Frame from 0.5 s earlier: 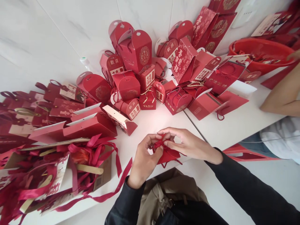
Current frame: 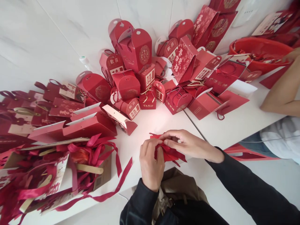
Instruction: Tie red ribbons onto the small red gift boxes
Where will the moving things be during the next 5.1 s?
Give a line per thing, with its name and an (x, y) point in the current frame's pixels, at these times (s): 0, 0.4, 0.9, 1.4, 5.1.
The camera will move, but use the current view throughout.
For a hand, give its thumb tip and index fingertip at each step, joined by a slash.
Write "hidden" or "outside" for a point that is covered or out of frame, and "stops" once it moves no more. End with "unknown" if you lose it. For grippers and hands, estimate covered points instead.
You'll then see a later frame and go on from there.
left hand: (156, 146)/(162, 143) (156, 146)/(158, 144) (157, 148)/(160, 146) (153, 155)/(156, 161) outside/(5, 192)
right hand: (164, 140)/(159, 141) (165, 143)/(165, 145) (170, 138)/(170, 138) (175, 139)/(178, 137) (160, 140)/(162, 140)

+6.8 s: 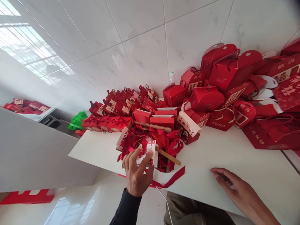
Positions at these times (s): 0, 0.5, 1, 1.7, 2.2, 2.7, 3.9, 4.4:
white printed flat gift box with red characters: (148, 153) (151, 158) (144, 149) (142, 147) stops
gold handle strap: (168, 156) (168, 156) (166, 155) (178, 151) (198, 148) (238, 178) (274, 187) (265, 173)
left hand: (145, 158)/(150, 152) (145, 165)/(154, 160) (139, 155)/(143, 148) (164, 162)/(162, 152) (160, 157)/(164, 154) (210, 158)/(208, 160) (222, 172)/(222, 173) (220, 173)/(226, 174)
right hand: (214, 174)/(210, 174) (202, 175)/(198, 176) (177, 163)/(177, 168) (190, 159)/(193, 168) (211, 159)/(211, 165) (266, 189)/(267, 201) (227, 168)/(227, 177) (225, 170)/(231, 181)

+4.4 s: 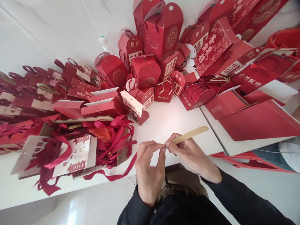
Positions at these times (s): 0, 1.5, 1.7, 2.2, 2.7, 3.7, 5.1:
gold handle strap: (187, 136) (176, 129) (185, 119) (170, 93) (168, 105) (160, 111) (160, 111)
cream and red illustrated gift box: (134, 108) (134, 108) (134, 108) (138, 113) (144, 117) (154, 134) (154, 144)
left hand: (161, 148)/(165, 147) (162, 141)/(161, 140) (147, 128)/(137, 119) (144, 129)/(137, 120) (131, 120)/(137, 110) (155, 148)/(159, 143) (145, 139)/(146, 135)
right hand: (164, 144)/(169, 151) (169, 147)/(169, 150) (174, 136)/(171, 136) (159, 98)/(157, 90) (162, 115)/(165, 118) (162, 127)/(152, 129) (158, 125)/(160, 130)

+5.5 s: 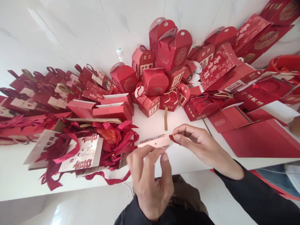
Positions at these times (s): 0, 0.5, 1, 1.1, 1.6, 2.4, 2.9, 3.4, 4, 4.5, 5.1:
cream and red illustrated gift box: (155, 142) (155, 142) (155, 142) (155, 142) (155, 142) (155, 142) (155, 142) (154, 145) (153, 148) stops
red handle strap with gold stud: (172, 137) (172, 147) (177, 151) (178, 152) (188, 165) (181, 157) (206, 147) (178, 137) (168, 135) (161, 127) (152, 136)
left hand: (159, 152)/(162, 148) (167, 151)/(169, 148) (173, 154)/(174, 156) (175, 155)/(176, 159) (177, 157)/(177, 160) (171, 172)/(179, 173) (147, 150)/(142, 137) (150, 146)/(147, 140) (152, 150)/(153, 144) (150, 144)/(152, 143) (155, 149)/(158, 146)
right hand: (172, 136)/(171, 138) (174, 152)/(165, 143) (181, 155)/(173, 151) (182, 155)/(173, 151) (179, 156)/(173, 156) (185, 174)/(178, 171) (186, 161)/(187, 159) (167, 149)/(162, 148) (162, 149)/(158, 149) (159, 143)/(158, 145) (163, 145)/(160, 142)

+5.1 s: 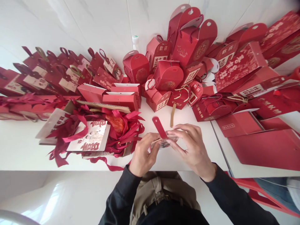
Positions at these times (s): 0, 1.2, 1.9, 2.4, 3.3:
cream and red illustrated gift box: (163, 141) (179, 150) (172, 151) (169, 152) (173, 153)
red handle strap with gold stud: (160, 128) (176, 150) (182, 159) (182, 161) (182, 166)
left hand: (161, 141)/(165, 140) (174, 160)/(180, 161) (177, 162)/(177, 161) stops
right hand: (170, 139)/(168, 136) (179, 140)/(172, 142) (177, 153)/(173, 152) (180, 156)/(174, 154) (185, 165)/(176, 157)

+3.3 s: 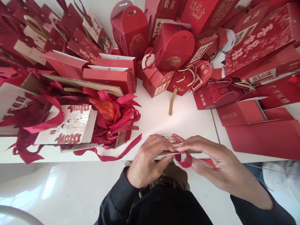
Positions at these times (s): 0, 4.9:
cream and red illustrated gift box: (174, 146) outside
left hand: (175, 155)/(175, 154) (102, 1)/(101, 12)
right hand: (187, 159)/(177, 150) (183, 130)/(175, 129)

